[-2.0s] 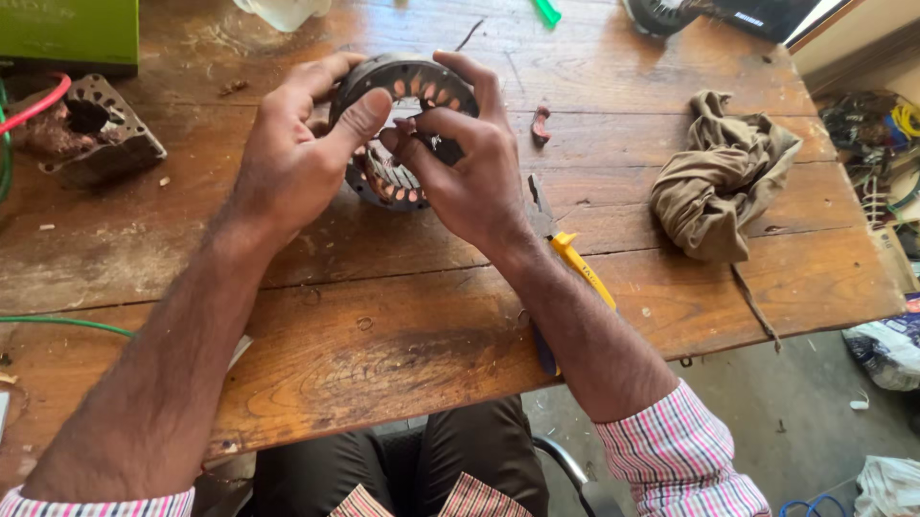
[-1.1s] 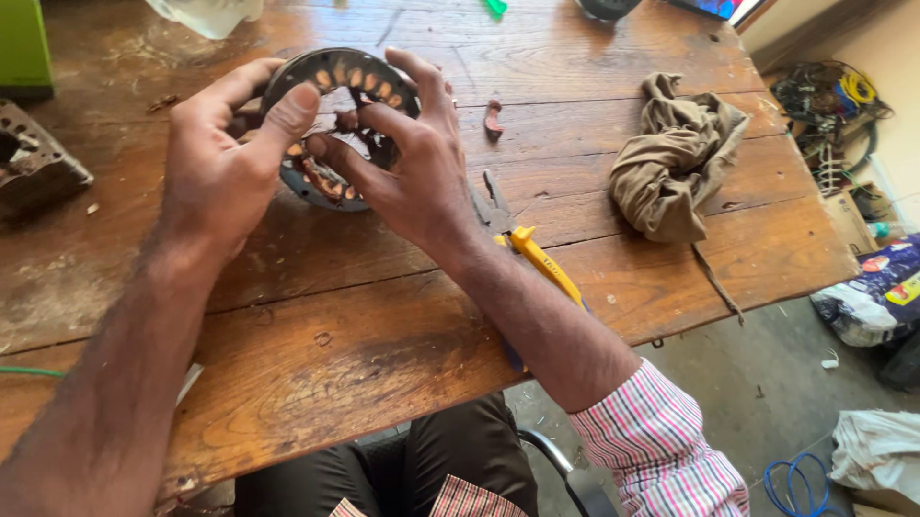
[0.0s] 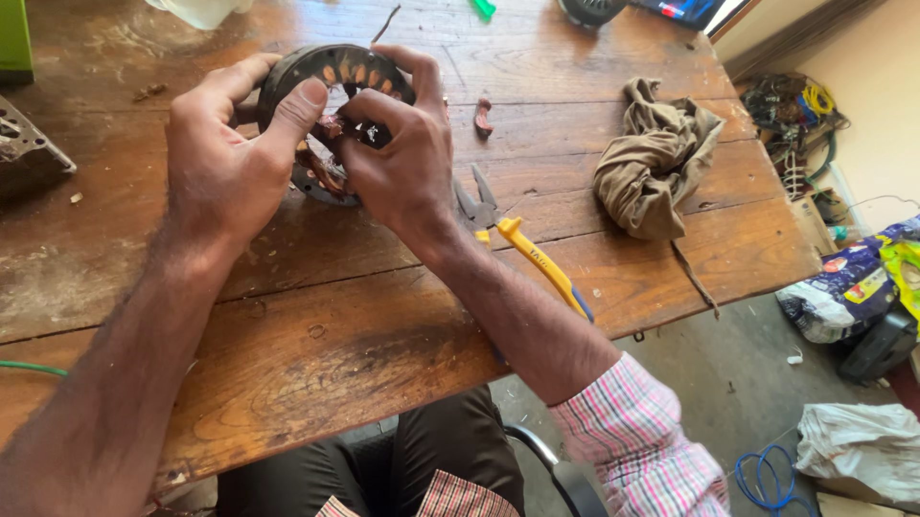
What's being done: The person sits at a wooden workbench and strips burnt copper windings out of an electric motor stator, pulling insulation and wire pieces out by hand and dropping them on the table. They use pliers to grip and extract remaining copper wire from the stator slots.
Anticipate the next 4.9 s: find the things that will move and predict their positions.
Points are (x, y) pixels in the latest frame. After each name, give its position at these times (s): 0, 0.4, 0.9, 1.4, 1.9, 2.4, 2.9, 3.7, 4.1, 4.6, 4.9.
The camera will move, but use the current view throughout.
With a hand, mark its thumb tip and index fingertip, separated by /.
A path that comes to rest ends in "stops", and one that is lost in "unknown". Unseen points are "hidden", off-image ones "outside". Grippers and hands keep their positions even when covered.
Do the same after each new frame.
left hand: (314, 89)/(301, 60) (317, 104)/(267, 73) (315, 109)/(254, 97) (310, 122)/(252, 99) (318, 118)/(253, 97) (311, 126)/(259, 99) (304, 107)/(253, 101) (315, 114)/(258, 118) (265, 80)/(249, 104) (257, 74)/(304, 97) (257, 67)/(290, 129)
right hand: (332, 132)/(345, 123) (326, 146)/(341, 120) (327, 124)/(317, 126) (325, 131)/(329, 118) (330, 127)/(329, 115) (326, 129)/(328, 116) (329, 137)/(332, 118) (345, 150)/(348, 117) (352, 149)/(360, 125) (354, 145)/(361, 121) (353, 145)/(362, 129)

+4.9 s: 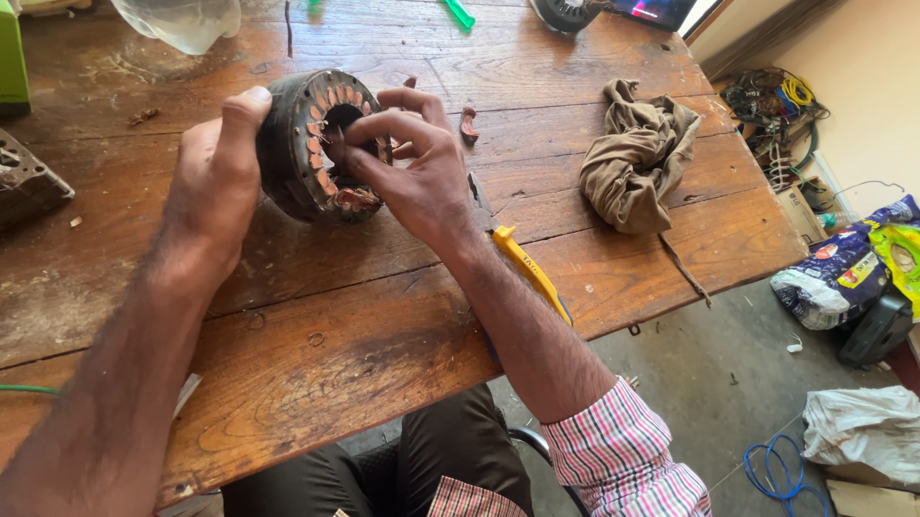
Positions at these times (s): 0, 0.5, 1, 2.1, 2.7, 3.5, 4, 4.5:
round black motor stator with copper windings: (323, 145) (344, 146) (338, 149) (338, 146) (339, 138) (326, 161) (333, 178) (313, 181)
left hand: (247, 87)/(281, 145) (303, 111)/(315, 149) (281, 131)/(296, 155) (316, 148)/(322, 165) (303, 161)/(310, 174) (326, 156)/(312, 150) (323, 147)/(309, 138) (301, 145)/(318, 131)
right hand: (343, 156)/(351, 141) (355, 133)/(332, 136) (355, 117)/(332, 130) (368, 118)/(374, 100) (309, 172)/(377, 75) (359, 123)/(368, 96) (397, 124)/(379, 115) (456, 239)/(463, 193)

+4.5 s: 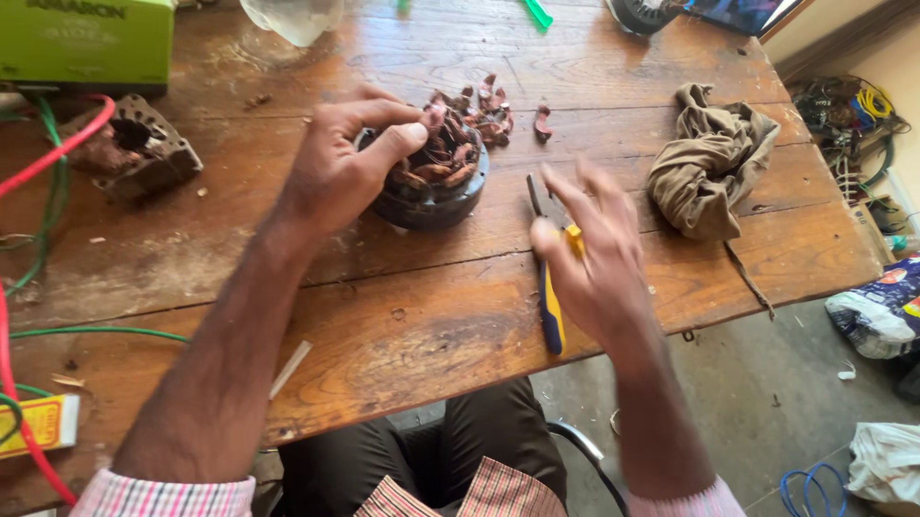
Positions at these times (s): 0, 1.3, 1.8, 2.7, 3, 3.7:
round black motor stator with copper windings: (424, 167) (417, 176) (413, 177) (422, 178) (422, 178) (415, 184)
pliers with yellow and blue handles: (561, 250) (569, 169) (543, 165) (530, 162) (531, 163) (582, 186)
left hand: (418, 133)/(430, 121) (440, 135)/(434, 125) (444, 142)/(439, 124) (455, 150)/(447, 128) (447, 134)/(438, 122) (459, 125)/(456, 118)
right hand: (547, 229)/(555, 187) (573, 233)/(573, 186) (552, 225)/(549, 180) (558, 208)/(544, 168) (518, 198)/(530, 171) (619, 240)/(607, 216)

